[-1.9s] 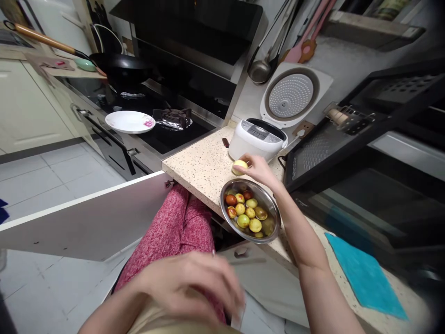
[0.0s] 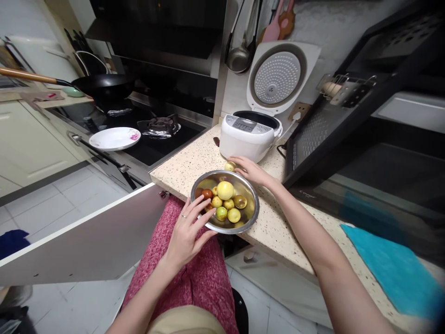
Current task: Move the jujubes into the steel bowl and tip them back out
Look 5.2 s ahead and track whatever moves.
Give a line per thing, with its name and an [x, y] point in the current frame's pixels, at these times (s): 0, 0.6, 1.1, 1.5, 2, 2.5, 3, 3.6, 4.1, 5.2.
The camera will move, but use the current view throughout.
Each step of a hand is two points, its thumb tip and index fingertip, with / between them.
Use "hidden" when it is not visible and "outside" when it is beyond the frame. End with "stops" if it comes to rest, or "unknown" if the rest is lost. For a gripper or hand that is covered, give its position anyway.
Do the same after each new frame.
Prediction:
steel bowl: [225, 201] [224, 201] [225, 201] [222, 201] [222, 201] [224, 201] [225, 200] [264, 184] [269, 176] [278, 170]
large pale yellow jujube: [225, 190] [225, 190] [225, 190] [225, 190] [225, 190] [225, 190] [225, 190] [225, 190] [225, 190] [237, 173]
large yellow-green jujube: [229, 167] [233, 169] [242, 179] [232, 205] [230, 205] [230, 205] [230, 205] [230, 205] [230, 205] hidden
left hand: [214, 228]/[217, 210] [213, 227]/[217, 210] [214, 228]/[217, 211] [214, 228]/[217, 211] [215, 229]/[217, 213] [215, 229]/[218, 213] [223, 219]/[217, 191] [259, 202]/[246, 165] [255, 190]/[242, 164] [260, 202]/[260, 175]
right hand: [235, 169]/[226, 161] [231, 175]/[229, 168] [244, 188]/[238, 177] [235, 211]/[226, 204] [235, 206]/[230, 199] [246, 190]/[253, 188] [249, 193]/[258, 200] [285, 175]/[296, 183] [286, 159]/[295, 165] [286, 155]/[287, 160]

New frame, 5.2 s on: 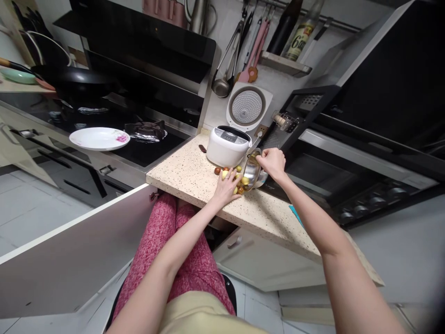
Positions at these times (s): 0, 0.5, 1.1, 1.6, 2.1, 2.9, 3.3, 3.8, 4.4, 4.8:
steel bowl: [253, 171] [254, 171] [257, 173] [259, 190] [204, 199] [182, 192] [193, 194] [211, 198] [216, 198] [216, 198]
small green jujube: [218, 203] [218, 203] [218, 203] [218, 203] [218, 203] [218, 203] [214, 195] [209, 187] [207, 192] [206, 190]
left hand: [243, 195]/[242, 174] [241, 195]/[246, 181] [240, 196]/[243, 186] [227, 198]/[227, 180] [188, 216]/[183, 194] [175, 218]/[167, 206] [184, 221]/[178, 207] [203, 225]/[196, 212] [208, 224]/[204, 210] [207, 222]/[205, 210]
right hand: [260, 159]/[261, 163] [260, 161]/[259, 164] [266, 165]/[266, 169] [276, 180]/[283, 188] unknown

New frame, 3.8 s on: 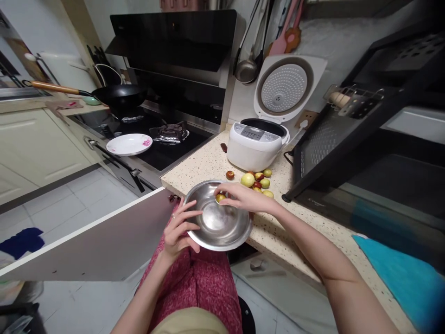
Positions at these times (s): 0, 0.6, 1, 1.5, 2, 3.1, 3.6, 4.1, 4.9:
steel bowl: [218, 215] [224, 215] [224, 215] [224, 214] [225, 215] [227, 211] stops
small red-brown jujube: [230, 174] [230, 174] [230, 174] [229, 175] [232, 177] [234, 203] stops
left hand: [201, 252]/[199, 230] [208, 250]/[208, 230] [208, 247]/[209, 229] [209, 246]/[208, 231] [210, 246]/[209, 230] [215, 241]/[213, 227] [215, 241]/[213, 227] [214, 238]/[214, 228] [212, 236]/[218, 221]
right hand: [218, 201]/[214, 198] [219, 201]/[217, 202] [224, 190]/[218, 189] [233, 177]/[223, 172] [232, 179]/[228, 181] [233, 208]/[228, 207] [237, 202]/[235, 205] [274, 176]/[265, 174] [271, 179]/[268, 175]

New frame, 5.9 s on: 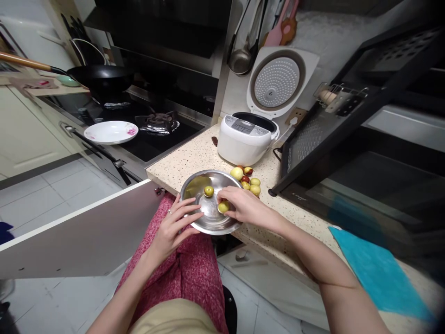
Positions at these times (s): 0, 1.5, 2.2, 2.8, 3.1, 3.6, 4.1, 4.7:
brown mottled jujube: hidden [252, 201] [258, 189] [212, 212] stops
right hand: [225, 212]/[220, 207] [258, 207]/[255, 204] [256, 198]/[255, 194] [214, 218]/[204, 210] [215, 221]/[204, 211] [250, 169]/[243, 168] [255, 173]/[248, 169] [249, 176]/[249, 171]

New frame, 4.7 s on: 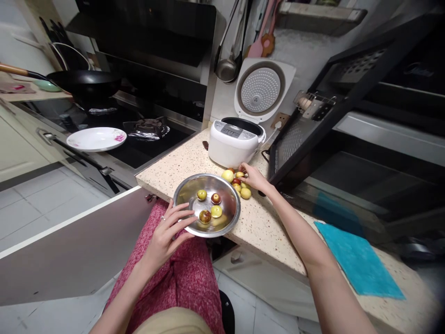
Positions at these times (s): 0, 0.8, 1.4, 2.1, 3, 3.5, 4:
red and yellow jujube: [240, 174] [200, 200] [199, 198] stops
dark red jujube: hidden hidden hidden hidden [237, 181] [239, 180] [246, 173]
left hand: [192, 231]/[198, 219] [187, 228]/[190, 209] [181, 223]/[185, 207] [183, 225]/[187, 206] [185, 225]/[188, 205] stops
right hand: [240, 178]/[240, 173] [201, 206]/[197, 199] [202, 199]/[196, 198] [226, 180]/[220, 177] [240, 176]/[229, 169] [241, 178]/[237, 175] [243, 178]/[241, 174]

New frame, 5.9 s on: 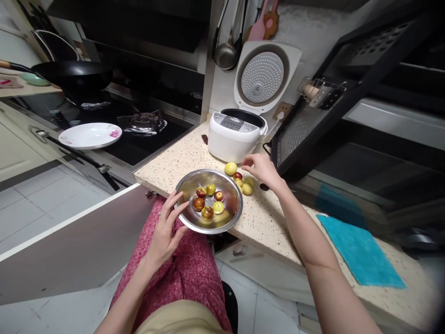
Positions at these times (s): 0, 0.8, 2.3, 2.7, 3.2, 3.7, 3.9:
red patched jujube: [238, 176] [243, 170] [209, 199] stops
right hand: [242, 167]/[241, 168] [241, 176]/[240, 172] [213, 195]/[212, 191] [240, 170]/[237, 171] [241, 185]/[233, 182] [242, 181]/[236, 175] [240, 184]/[232, 176]

